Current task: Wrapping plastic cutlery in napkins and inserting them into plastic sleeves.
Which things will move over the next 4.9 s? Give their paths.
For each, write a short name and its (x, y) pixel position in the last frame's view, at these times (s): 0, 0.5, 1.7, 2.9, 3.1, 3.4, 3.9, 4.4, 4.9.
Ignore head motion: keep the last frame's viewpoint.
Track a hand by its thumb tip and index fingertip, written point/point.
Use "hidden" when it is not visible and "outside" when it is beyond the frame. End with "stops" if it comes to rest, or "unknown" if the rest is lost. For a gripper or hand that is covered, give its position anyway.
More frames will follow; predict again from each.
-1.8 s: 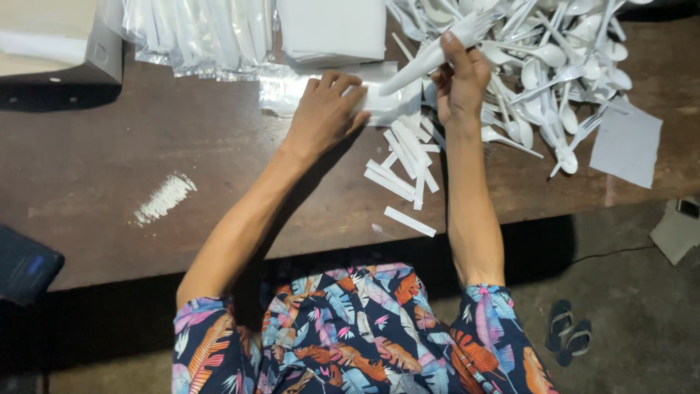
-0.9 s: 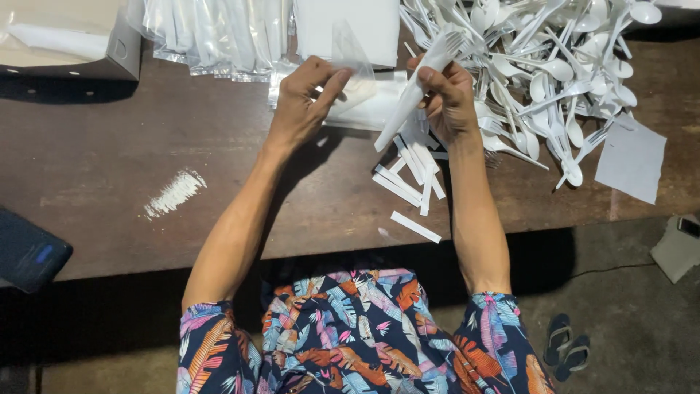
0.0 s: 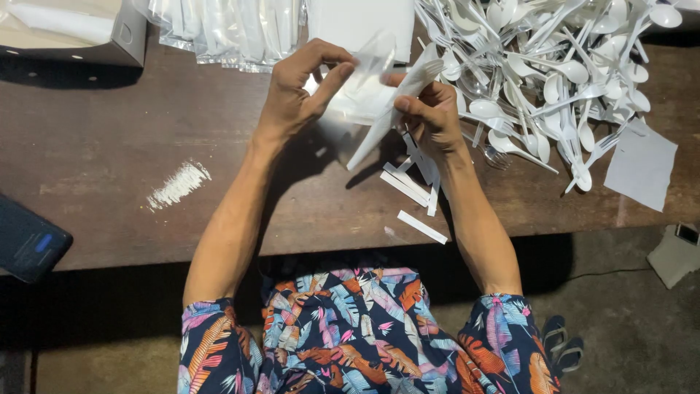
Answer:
napkin-wrapped cutlery bundle: (396, 107) (406, 115) (428, 84) (426, 80) (426, 84) (416, 84) (400, 92) (376, 92) (355, 108)
clear plastic sleeve: (357, 93) (351, 116) (341, 110) (342, 114) (339, 119) (337, 117) (337, 117) (338, 109) (339, 112)
left hand: (349, 68)/(353, 65) (343, 61)/(353, 74) (339, 72)/(340, 69) (377, 116)/(371, 63) (376, 121)/(375, 95) (374, 122)/(368, 89) (376, 117)/(378, 91) (363, 100)/(363, 74) (366, 103)/(366, 77)
right hand: (397, 100)/(393, 91) (403, 118)/(399, 106) (431, 86)/(429, 72) (462, 70)/(460, 51) (442, 77)/(445, 62) (430, 78)/(434, 64) (412, 88)/(420, 74) (429, 71)/(431, 67) (404, 82)/(405, 83)

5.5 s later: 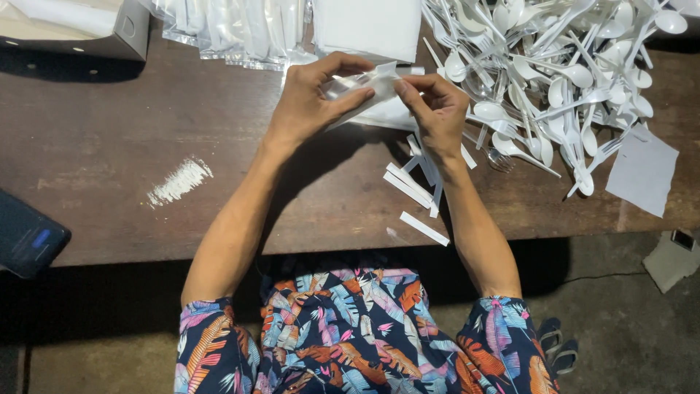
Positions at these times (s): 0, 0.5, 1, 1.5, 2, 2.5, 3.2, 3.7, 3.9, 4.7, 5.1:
napkin-wrapped cutlery bundle: (348, 106) (348, 107) (347, 108) (351, 112) (353, 116) (361, 124) (378, 100) (383, 91) (380, 88) (393, 94) (397, 93)
clear plastic sleeve: (342, 107) (345, 107) (345, 108) (349, 110) (353, 112) (361, 116) (378, 94) (385, 78) (383, 75) (394, 84) (399, 83)
left hand: (371, 93)/(369, 66) (375, 94)/(373, 74) (370, 87)/(368, 68) (360, 115)/(357, 104) (357, 124)/(359, 109) (367, 132)/(367, 115) (327, 85)/(313, 73) (363, 98)/(343, 73) (358, 90)/(352, 80) (372, 103)/(363, 78) (380, 105)/(370, 79)
right hand: (398, 84)/(400, 82) (387, 99)/(388, 97) (380, 107)/(382, 100) (395, 92)/(397, 94) (417, 83)/(409, 85) (415, 79)/(411, 82) (416, 77)/(455, 58) (423, 71)/(460, 54) (423, 70)/(460, 53) (417, 77)/(460, 48) (421, 76)/(459, 63)

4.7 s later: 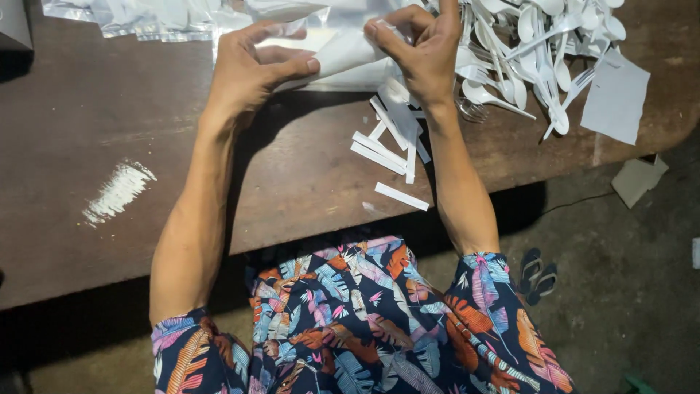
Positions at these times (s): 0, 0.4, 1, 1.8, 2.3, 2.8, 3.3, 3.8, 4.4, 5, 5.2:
napkin-wrapped cutlery bundle: (343, 51) (348, 50) (341, 35) (318, 28) (319, 30) (329, 51) (329, 54) (334, 66) (352, 77) (365, 85) (367, 87)
clear plastic sleeve: (343, 38) (349, 37) (338, 26) (315, 13) (317, 15) (327, 37) (327, 42) (333, 56) (348, 69) (364, 76) (366, 78)
narrow white paper packet: hidden hidden (396, 82) outside outside outside outside (379, 16) hidden hidden hidden
left hand: (320, 66)/(305, 36) (330, 68)/(313, 36) (318, 57)/(298, 26) (298, 49)/(281, 18) (296, 51)/(279, 19) (308, 70)/(296, 33) (310, 71)/(299, 40) (312, 82)/(305, 46) (323, 90)/(316, 56) (339, 96)/(337, 72) (339, 98)/(341, 76)
right hand: (369, 26)/outside (373, 24)/(414, 2) (399, 90)/(400, 75) outside outside outside outside (394, 14)/(402, 8) (378, 43)/(381, 29) (385, 58)/(379, 44) (390, 61)/(384, 50)

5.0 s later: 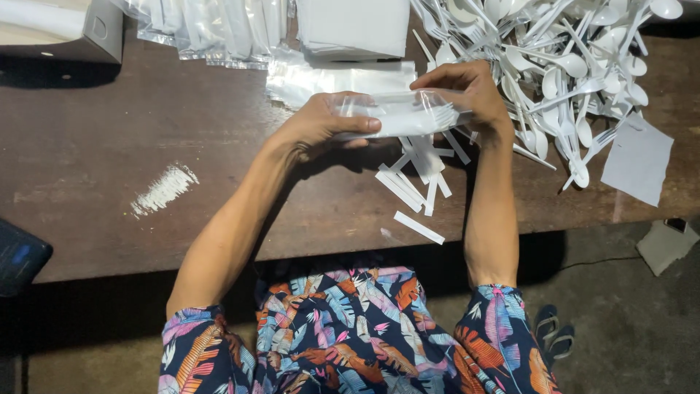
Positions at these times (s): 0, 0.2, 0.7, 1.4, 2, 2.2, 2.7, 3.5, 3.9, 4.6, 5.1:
napkin-wrapped cutlery bundle: (399, 121) (400, 123) (401, 125) (401, 130) (401, 118) (388, 61) (421, 56) (343, 31) (312, 3) outside hidden
clear plastic sleeve: (399, 114) (400, 116) (402, 116) (402, 121) (403, 110) (386, 55) (418, 56) (335, 31) (304, 4) outside hidden
left hand: (375, 128)/(375, 107) (375, 130)/(377, 111) (377, 131)/(379, 111) (379, 135)/(382, 115) (379, 125)/(380, 100) (368, 85)/(359, 57) (383, 111)/(377, 95) (353, 76)/(347, 72) (323, 55)/(312, 43) (228, 28)/(219, 21) (318, 48)/(327, 27)
right hand: (420, 100)/(416, 87) (423, 103)/(419, 93) (437, 110)/(423, 87) (419, 110)/(411, 95) (426, 99)/(418, 69) (486, 51)/(450, 24) (421, 60)/(424, 43) (363, 100)/(362, 83) (333, 64)/(332, 58) (255, 8)/outside (388, 53)/(378, 28)

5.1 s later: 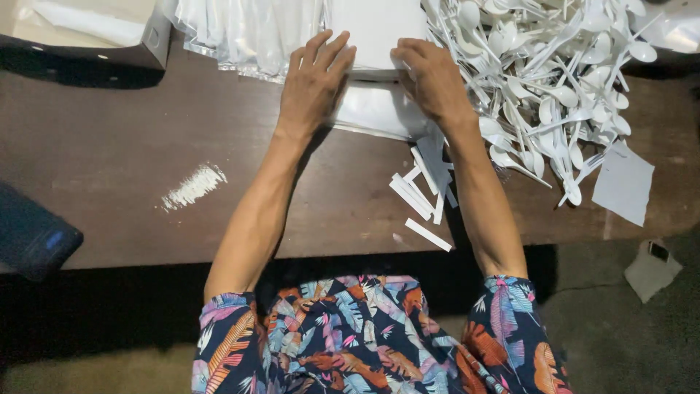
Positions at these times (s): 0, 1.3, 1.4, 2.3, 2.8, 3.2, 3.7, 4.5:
white paper napkin: (376, 24) (349, 171) (350, 172) (355, 179) stops
left hand: (341, 66)/(350, 48) (353, 77)/(330, 76) (366, 106)/(362, 88) (360, 218)/(356, 153) (408, 139)/(406, 116) (408, 132)/(403, 115) (410, 137)/(401, 113) (464, 64)/(461, 55)
right hand: (401, 74)/(394, 52) (366, 212)/(361, 191) (360, 223)/(361, 191) (406, 158)/(408, 137) (446, 101)/(458, 102) (482, 96)/(484, 87) (482, 56)/(489, 57) (549, 69)/(549, 65)

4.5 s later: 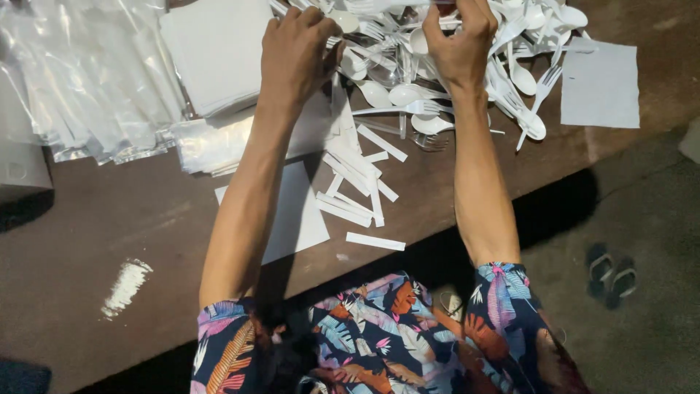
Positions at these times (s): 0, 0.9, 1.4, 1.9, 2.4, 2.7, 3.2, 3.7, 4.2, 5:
white paper napkin: (276, 213) (276, 213) (276, 213) (276, 213) (276, 213) (276, 213) (276, 213) (276, 213) (267, 218) (264, 226)
white plastic fork: (421, 3) (327, 55) (264, 90) (234, 143) (237, 153) (244, 202) (261, 223) (271, 215) (269, 211) (250, 209)
white plastic spoon: hidden hidden (232, 124) (223, 171) (223, 173) (240, 209) (260, 228) (269, 219) (268, 214) hidden
left hand: (341, 41)/(334, 33) outside (223, 95)/(226, 79) (184, 150)/(192, 136) (190, 161)/(187, 153) (207, 189)/(208, 189) (225, 200)/(225, 204) (228, 197)/(228, 194) (224, 196)/(222, 192) (228, 194)/(214, 191)
right hand: (436, 5)/(433, 1) (443, 4)/(445, 7) (310, 89)/(309, 81) (279, 142)/(273, 135) (278, 154)/(276, 147) (281, 219)/(280, 204) (289, 229)/(290, 212) (296, 182)/(306, 171) (291, 188)/(282, 166) (272, 247)/(268, 228)

